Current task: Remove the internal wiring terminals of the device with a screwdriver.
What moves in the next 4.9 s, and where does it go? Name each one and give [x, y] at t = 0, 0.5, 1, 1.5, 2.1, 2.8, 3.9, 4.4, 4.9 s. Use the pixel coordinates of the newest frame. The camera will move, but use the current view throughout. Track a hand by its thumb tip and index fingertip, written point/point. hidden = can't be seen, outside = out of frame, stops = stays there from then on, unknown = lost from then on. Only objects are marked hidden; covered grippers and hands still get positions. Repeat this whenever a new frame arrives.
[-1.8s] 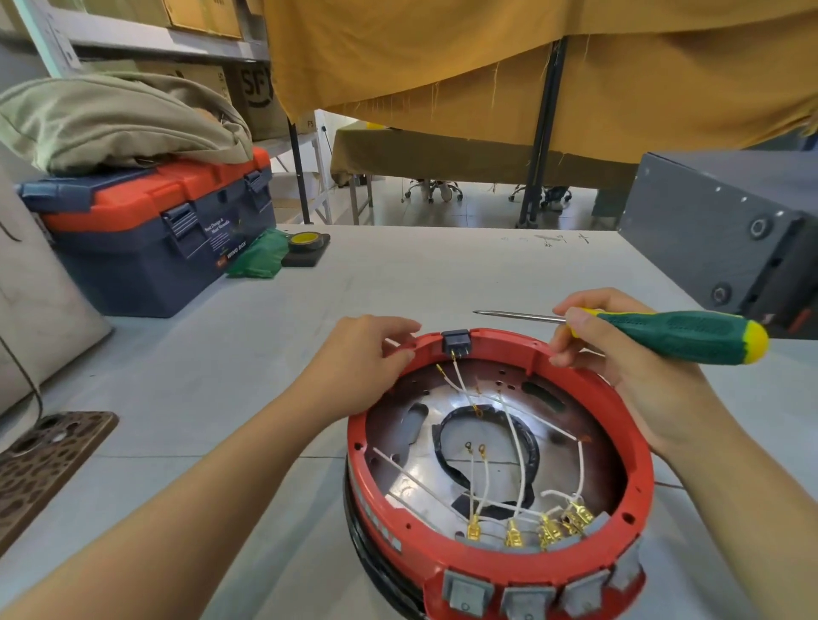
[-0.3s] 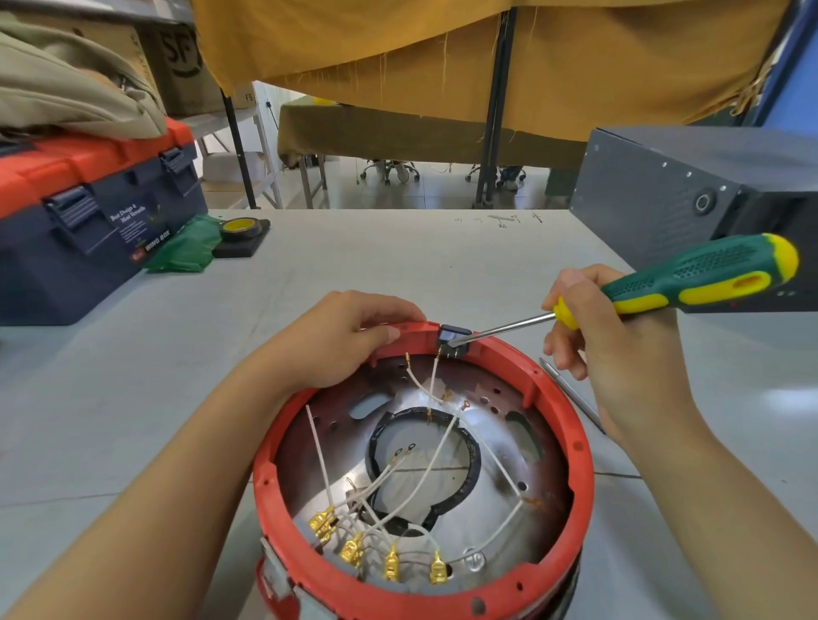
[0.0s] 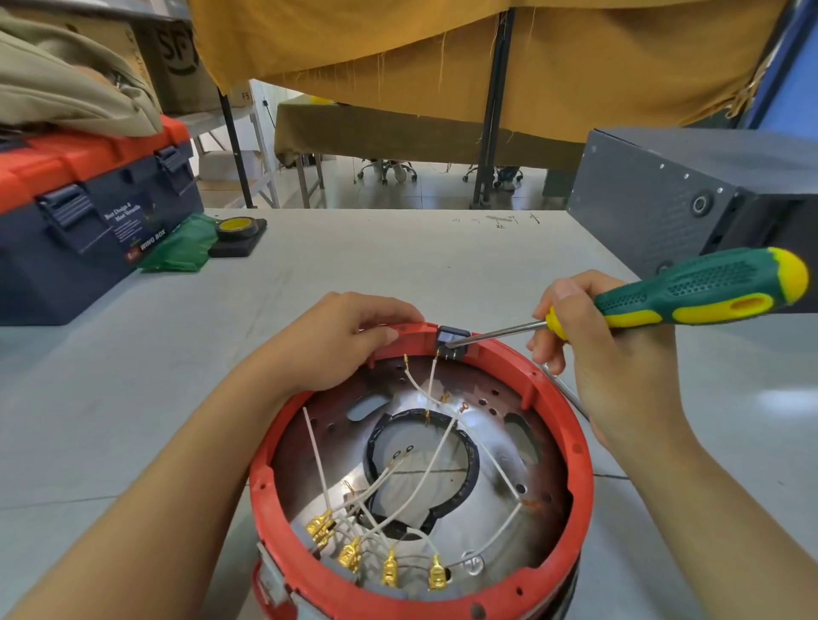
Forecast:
green and yellow screwdriver: [620, 307] [596, 263] [536, 208] [538, 214] [592, 261] [603, 277] [608, 273] [550, 307] [550, 307]
short white wire with brass terminals: [431, 384] [431, 384] [431, 384] [431, 384] [431, 384] [429, 386] [411, 363] [365, 296] [226, 400]
left hand: [392, 328]/[425, 317] [393, 328]/[424, 319] [393, 328]/[424, 318] [393, 329]/[424, 320] [415, 338]/[421, 348] [440, 364]/[424, 380] [430, 341]/[426, 354] [364, 280]/[366, 290] [248, 378]/[251, 373]
right hand: [560, 285]/[542, 322] [527, 247]/[523, 305] [494, 206]/[502, 242] [502, 211]/[515, 236] [548, 242]/[538, 286] [554, 256]/[541, 299] [549, 246]/[530, 265] [488, 298]/[483, 291] [488, 297]/[482, 292]

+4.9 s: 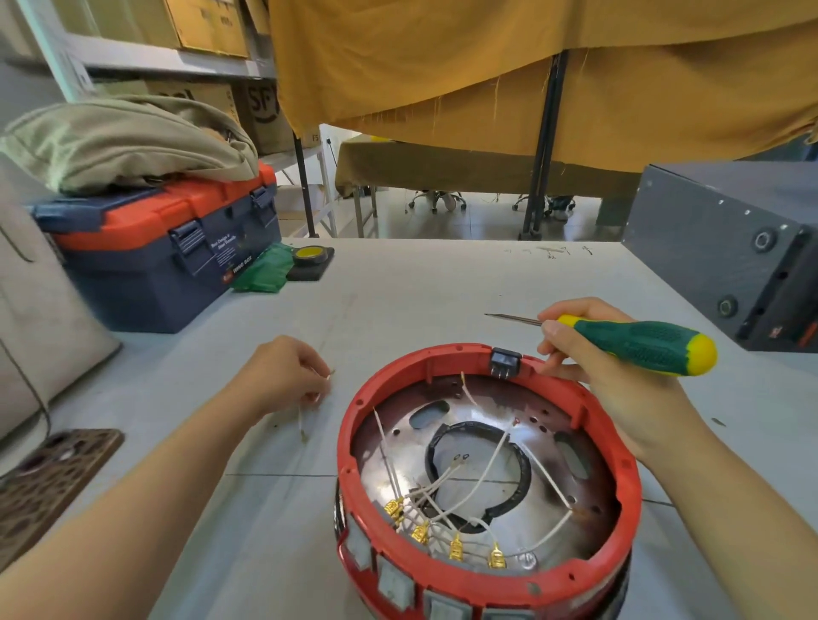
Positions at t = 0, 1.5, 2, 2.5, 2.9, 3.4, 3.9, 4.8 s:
green and yellow screwdriver: [601, 335] [601, 332] [563, 355] [612, 324] [590, 335] [617, 327] [654, 309] [642, 310]
round red appliance base: [487, 479] [466, 473] [470, 476] [489, 483] [487, 478] [460, 483] [473, 479] [474, 479]
left hand: [323, 386]/[326, 382] [444, 355]/[458, 342] [369, 394]/[362, 386] [417, 359]/[431, 352] [432, 349]/[436, 339] [438, 353]/[462, 342] [463, 352]/[489, 341] [464, 352]/[491, 341]
right hand: [541, 324]/[536, 319] [546, 325]/[537, 317] [511, 346]/[504, 329] [561, 311]/[552, 315] [541, 322]/[538, 325] [572, 307]/[564, 332] [614, 284]/[597, 328] [594, 287]/[585, 338]

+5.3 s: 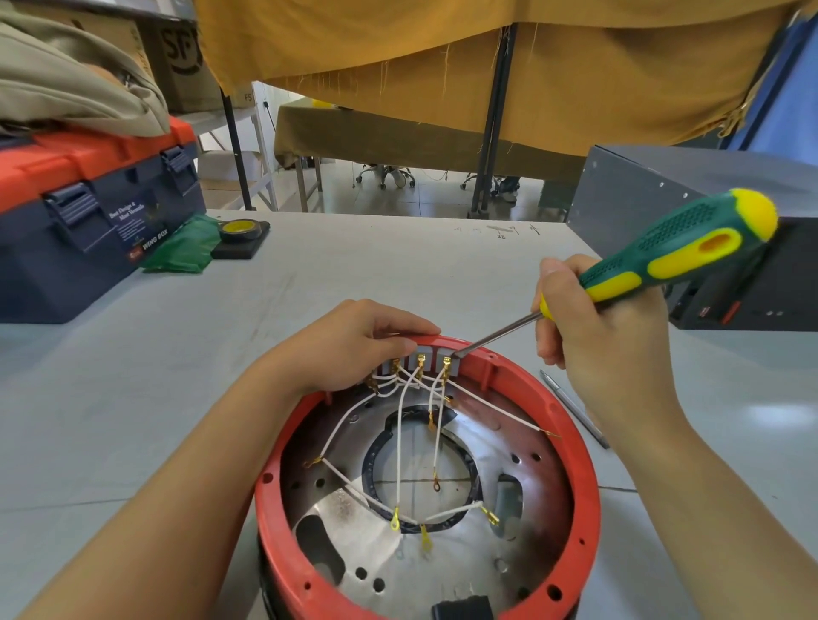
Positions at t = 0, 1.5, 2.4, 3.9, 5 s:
green and yellow screwdriver: [606, 284] [606, 283] [595, 267] [612, 286] [559, 318]
left hand: [414, 339]/[442, 327] [417, 339]/[444, 326] [417, 338]/[445, 326] [448, 375]/[436, 384] [435, 372]/[428, 383]
right hand: [549, 258]/[544, 319] [542, 264]/[545, 320] [554, 254]/[557, 295] [576, 266]/[570, 310] [540, 298]/[548, 328]

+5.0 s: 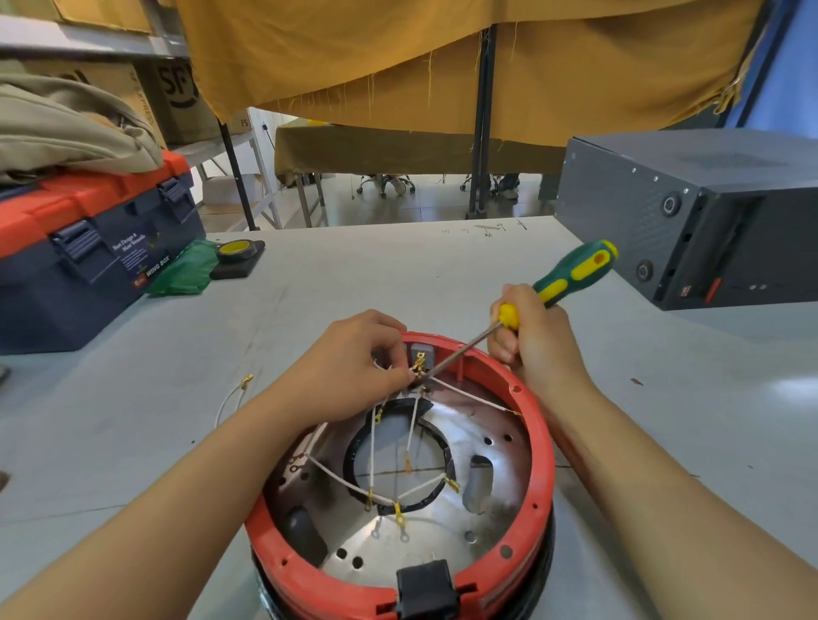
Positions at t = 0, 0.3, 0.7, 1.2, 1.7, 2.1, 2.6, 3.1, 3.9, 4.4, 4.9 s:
green and yellow screwdriver: [524, 308] [550, 293] [511, 300] [510, 302] [512, 301] [510, 301] [509, 301] [516, 299] [571, 268] [558, 268] [563, 267]
short white wire with ring terminal: [390, 394] [387, 382] [312, 322] [223, 416] [205, 397] [187, 462] [185, 471] hidden hidden hidden hidden
left hand: [408, 368]/[402, 379] [405, 356]/[397, 368] [326, 305]/[324, 315] [228, 392]/[234, 391] [215, 412]/[219, 397] [186, 467]/[181, 435] [194, 478]/[184, 448] [319, 361]/[324, 345] [358, 335]/[385, 325] [404, 351]/[416, 323] [413, 366]/[420, 338]
right hand: [507, 291]/[513, 319] [535, 269]/[534, 303] [471, 282]/[461, 292] [470, 287]/[455, 298] [470, 283]/[455, 298] [472, 284]/[456, 299] [472, 284]/[458, 299] [473, 284]/[459, 299] [527, 257]/[530, 287] [507, 253]/[511, 299] [511, 248]/[512, 300]

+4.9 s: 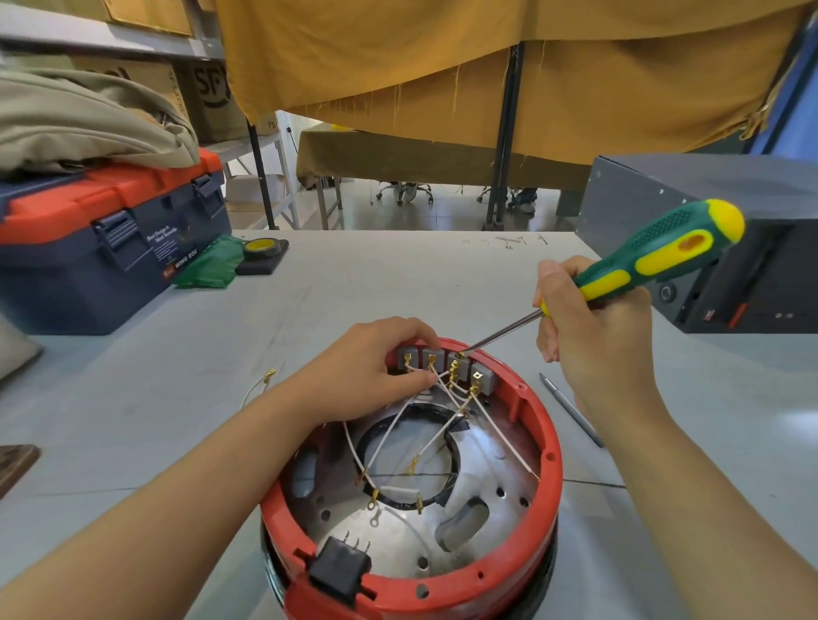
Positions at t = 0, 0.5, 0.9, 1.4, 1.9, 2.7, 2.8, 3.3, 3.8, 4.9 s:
green and yellow screwdriver: [597, 283] [593, 280] [571, 266] [507, 227] [549, 247] [548, 238] [548, 238] [525, 241] [539, 232] [561, 245]
left hand: [437, 371]/[445, 344] [438, 373]/[443, 355] [444, 379]/[443, 369] [444, 382]/[445, 373] [440, 380]/[444, 368] [443, 382]/[444, 371] [443, 381]/[444, 371] [443, 382]/[445, 371] [442, 385]/[430, 380] [449, 389]/[438, 386]
right hand: [545, 261]/[544, 312] [542, 260]/[541, 315] [516, 254]/[517, 304] [470, 213]/[479, 257] [510, 240]/[513, 283] [499, 227]/[506, 286] [499, 227]/[507, 284] [477, 237]/[496, 288] [505, 235]/[520, 258] [511, 235]/[524, 282]

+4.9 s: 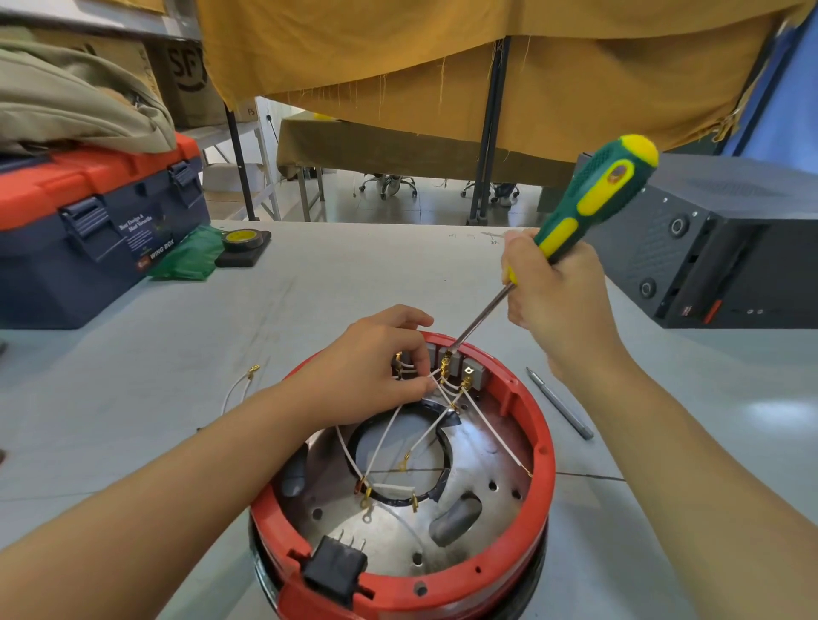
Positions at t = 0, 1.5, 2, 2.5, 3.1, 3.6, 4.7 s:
green and yellow screwdriver: [553, 240] [572, 261] [576, 264] [541, 320] [521, 351] stops
round red appliance base: [401, 469] [401, 469] [401, 469] [401, 469] [416, 476] [418, 472] [411, 478]
long white wire with brass terminals: [390, 422] [385, 422] [370, 415] [369, 359] [167, 483] [162, 502] [149, 522]
left hand: [440, 384]/[429, 381] [428, 374]/[421, 379] [425, 372]/[420, 378] [397, 317]/[392, 323] [205, 428]/[213, 422] [199, 445]/[183, 431] [258, 378]/[253, 383]
right hand: [504, 230]/[517, 277] [539, 261]/[548, 288] [549, 253]/[554, 286] [484, 303]/[479, 304] [470, 338]/[460, 342] [471, 338]/[458, 354] [467, 334]/[461, 336]

